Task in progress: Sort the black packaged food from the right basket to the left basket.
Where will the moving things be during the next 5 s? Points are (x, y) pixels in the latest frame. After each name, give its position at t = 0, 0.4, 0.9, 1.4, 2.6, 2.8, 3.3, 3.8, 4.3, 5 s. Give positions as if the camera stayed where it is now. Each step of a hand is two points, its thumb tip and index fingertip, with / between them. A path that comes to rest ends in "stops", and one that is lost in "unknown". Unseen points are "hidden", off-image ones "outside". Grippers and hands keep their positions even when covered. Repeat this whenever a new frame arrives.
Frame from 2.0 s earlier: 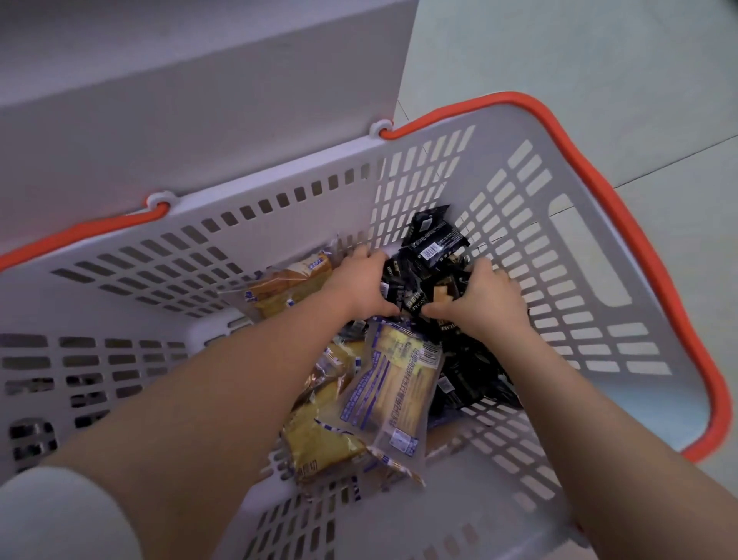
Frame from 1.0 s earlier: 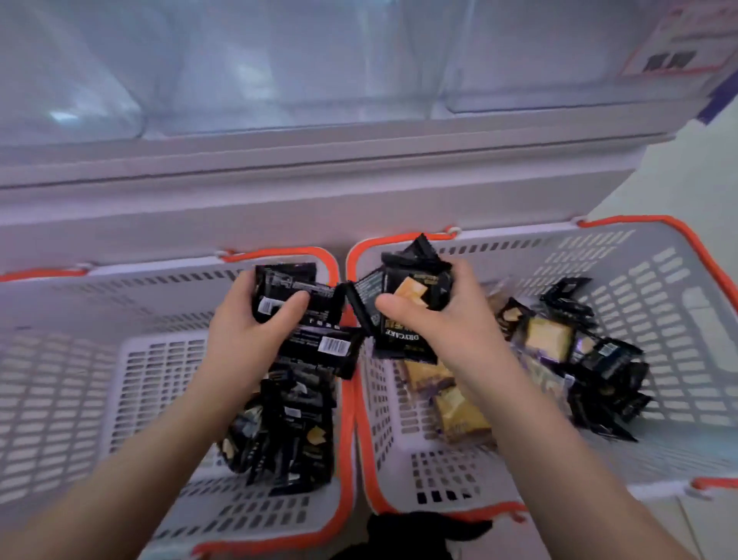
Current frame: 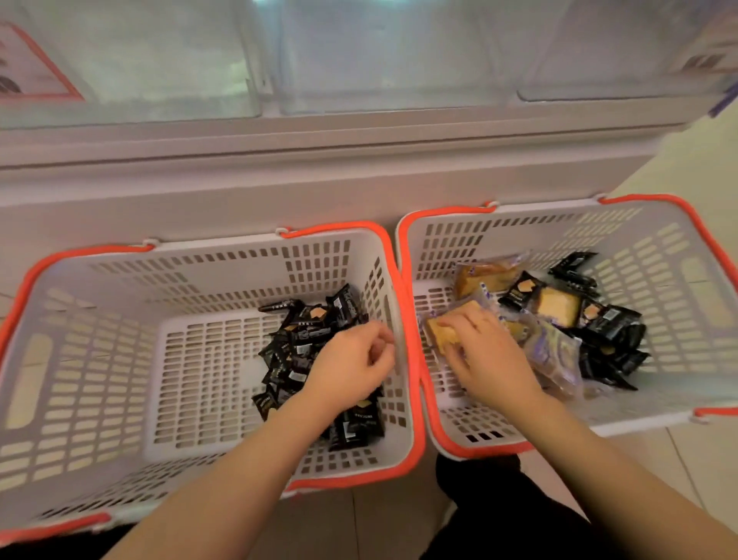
bunch of black snack packets: hidden hidden (637, 324) (637, 324) (597, 339) (598, 336) (596, 327) (565, 275) (251, 409) hidden
bunch of black snack packets: (609, 329) (609, 329) (609, 329) (604, 332) (588, 355) (594, 349) (604, 340) (572, 273) (331, 365) hidden
yellow cake in clear wrapper: (553, 356) (553, 356) (547, 334) (501, 311) (503, 317) stops
left hand: (391, 345)/(393, 343) (552, 348)/(548, 342) (570, 381)/(555, 366) (562, 331)/(554, 314) (563, 374)/(549, 346) (567, 367)/(556, 319) (558, 358)/(549, 337) (484, 292)/(476, 273) (283, 375)/(255, 374) (415, 343)/(426, 327)
right hand: (444, 345)/(438, 327) (596, 360)/(605, 351) (606, 343)/(580, 312) (580, 330)/(592, 316) (574, 369)/(571, 336) (586, 355)/(589, 335) (598, 341)/(597, 324) (553, 272)/(552, 249) (341, 372)/(351, 347) (453, 360)/(444, 343)

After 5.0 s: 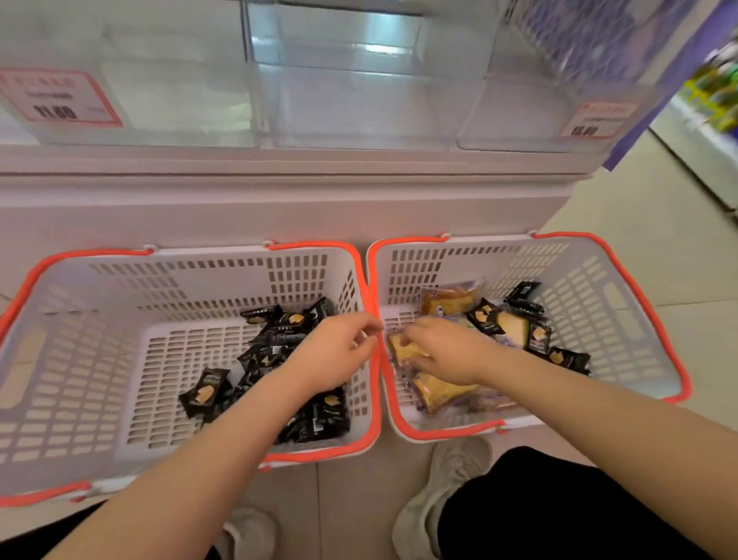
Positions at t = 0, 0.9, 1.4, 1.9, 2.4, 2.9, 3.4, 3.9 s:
bunch of black snack packets: (484, 316) (492, 317) (492, 330) (495, 321) (486, 308) (493, 307) (494, 318) (484, 332)
bunch of black snack packets: (526, 308) (526, 308) (525, 300) (507, 317) (547, 321) (509, 327) (499, 331) hidden
bunch of black snack packets: (568, 360) (568, 360) (568, 360) (568, 360) (568, 360) (568, 360) (568, 360) (567, 377)
left hand: (374, 332)/(385, 321) (488, 321)/(485, 308) (495, 337)/(476, 310) (498, 326)/(493, 311) (494, 306)/(477, 292) (515, 303)/(495, 303) (516, 319)/(501, 307) (502, 340)/(486, 308)
right hand: (407, 351)/(402, 339) (535, 337)/(544, 333) (535, 310)/(546, 286) (506, 322)/(521, 305) (532, 312)/(539, 305) (504, 312)/(516, 310) (515, 306)/(506, 310) (527, 348)/(542, 347)

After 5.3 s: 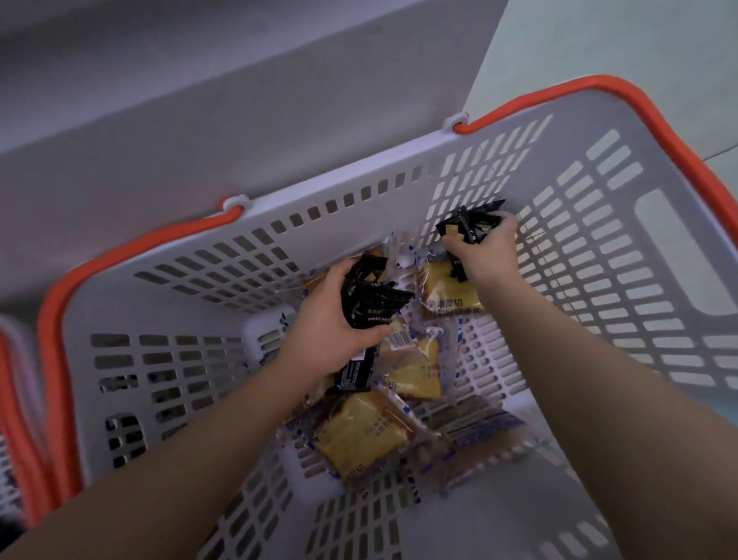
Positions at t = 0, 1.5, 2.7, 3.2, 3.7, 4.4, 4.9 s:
bunch of black snack packets: (369, 312) outside hidden hidden hidden hidden hidden
bunch of black snack packets: (467, 231) outside hidden hidden hidden hidden hidden
yellow cake in clear wrapper: (364, 358) (364, 358) (362, 329) (441, 291) (427, 304) (454, 312) (501, 344)
yellow cake in clear wrapper: (339, 286) (339, 286) (339, 286) (339, 286) (339, 286) (339, 286) (415, 312)
left hand: (392, 326)/(361, 260) outside (291, 404)/(285, 380) (347, 391)/(310, 315) (387, 423)/(387, 393) (324, 314)/(307, 298) (395, 372)/(406, 335)
right hand: (444, 234)/(483, 216) outside (335, 368)/(311, 318) (417, 286)/(445, 274) (431, 318)/(443, 296) (378, 367)/(364, 320) (487, 325)/(469, 280)

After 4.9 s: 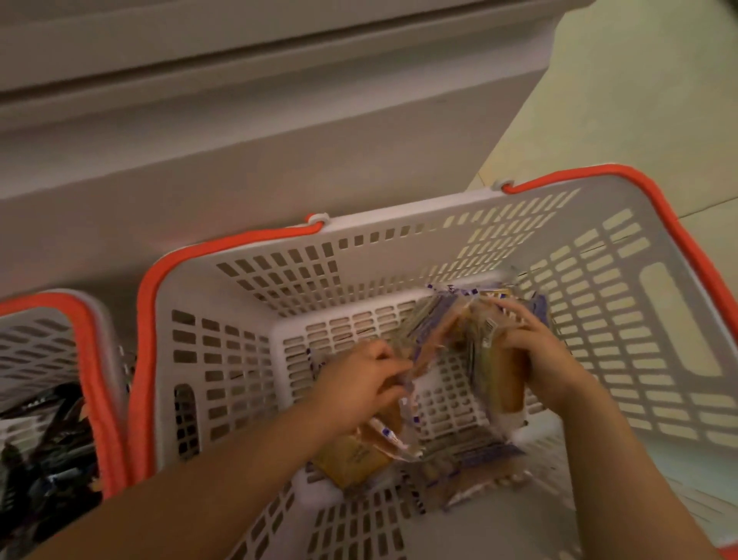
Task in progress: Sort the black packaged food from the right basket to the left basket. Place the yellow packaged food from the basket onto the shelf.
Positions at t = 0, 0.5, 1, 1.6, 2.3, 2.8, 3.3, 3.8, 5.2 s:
white basket with orange handles: (438, 381) (438, 381) (438, 381) (438, 381) (438, 381) (438, 381) (438, 381) (448, 436) outside
white basket with orange handles: (58, 410) (58, 410) (58, 410) outside outside outside outside stops
yellow cake in clear wrapper: (502, 364) (292, 478) stops
yellow cake in clear wrapper: (429, 327) (387, 317) stops
left hand: (408, 381)/(419, 348) (332, 356)/(327, 345) outside outside outside outside outside outside outside/(209, 545)
right hand: (491, 344)/(478, 302) (374, 421)/(378, 352) (179, 515)/(177, 516) outside outside outside outside outside (285, 516)/(289, 500)

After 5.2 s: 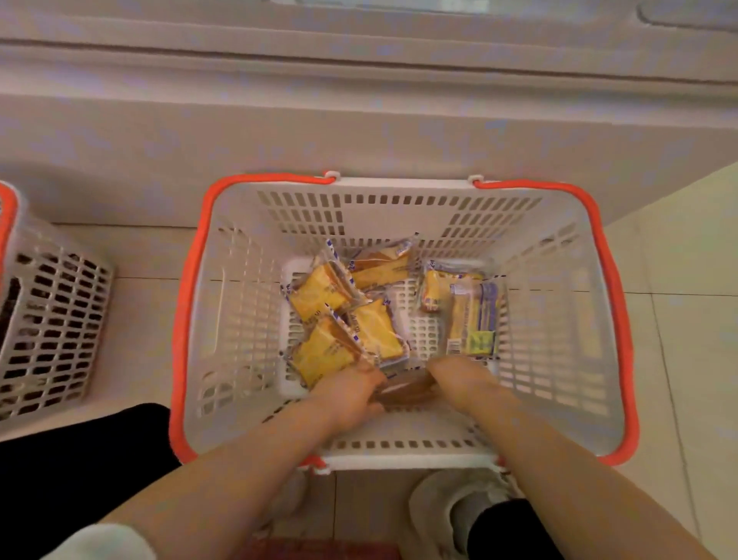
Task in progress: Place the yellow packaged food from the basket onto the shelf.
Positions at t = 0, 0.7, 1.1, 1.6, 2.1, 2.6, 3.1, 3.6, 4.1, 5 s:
yellow cake in clear wrapper: (470, 318) (470, 318) (470, 318) (470, 318) (470, 318) (470, 318) (470, 318) (470, 318) (470, 318) (438, 349)
yellow cake in clear wrapper: (441, 288) (441, 288) (439, 292) (445, 313) (454, 309) stops
yellow cake in clear wrapper: (381, 266) (381, 266) (390, 263) (385, 284) stops
left hand: (381, 401)/(386, 376) (369, 310)/(380, 282) (383, 279)/(372, 243) (360, 330)/(376, 305) (344, 82)/(379, 49) outside outside (282, 3)/outside (370, 354)/(376, 334) (368, 336)/(374, 333)
right hand: (437, 380)/(434, 374) (435, 309)/(450, 322) (460, 292)/(453, 264) (456, 309)/(459, 276) (537, 58)/(529, 20) outside outside outside (493, 333)/(496, 347) (436, 324)/(438, 330)

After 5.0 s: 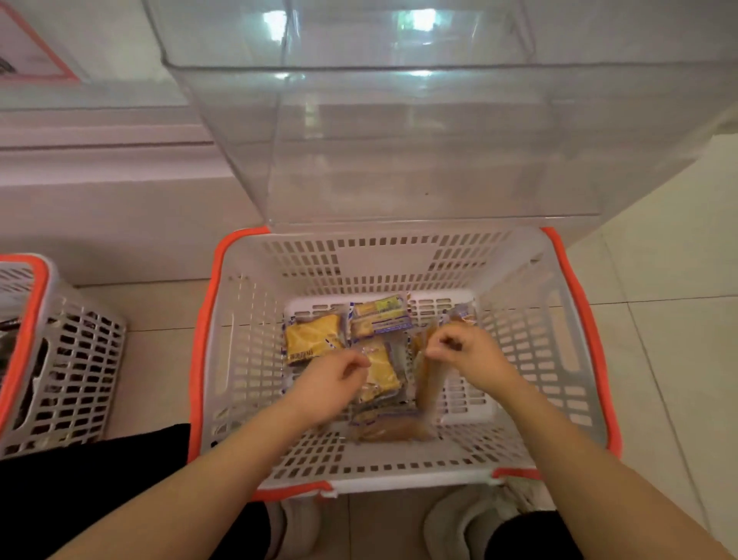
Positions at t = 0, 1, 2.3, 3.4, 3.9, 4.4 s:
yellow cake in clear wrapper: (431, 369) (324, 467) hidden outside outside outside
left hand: (366, 363)/(372, 360) (347, 426)/(349, 360) unknown
right hand: (427, 347)/(430, 353) (432, 394)/(437, 441) unknown

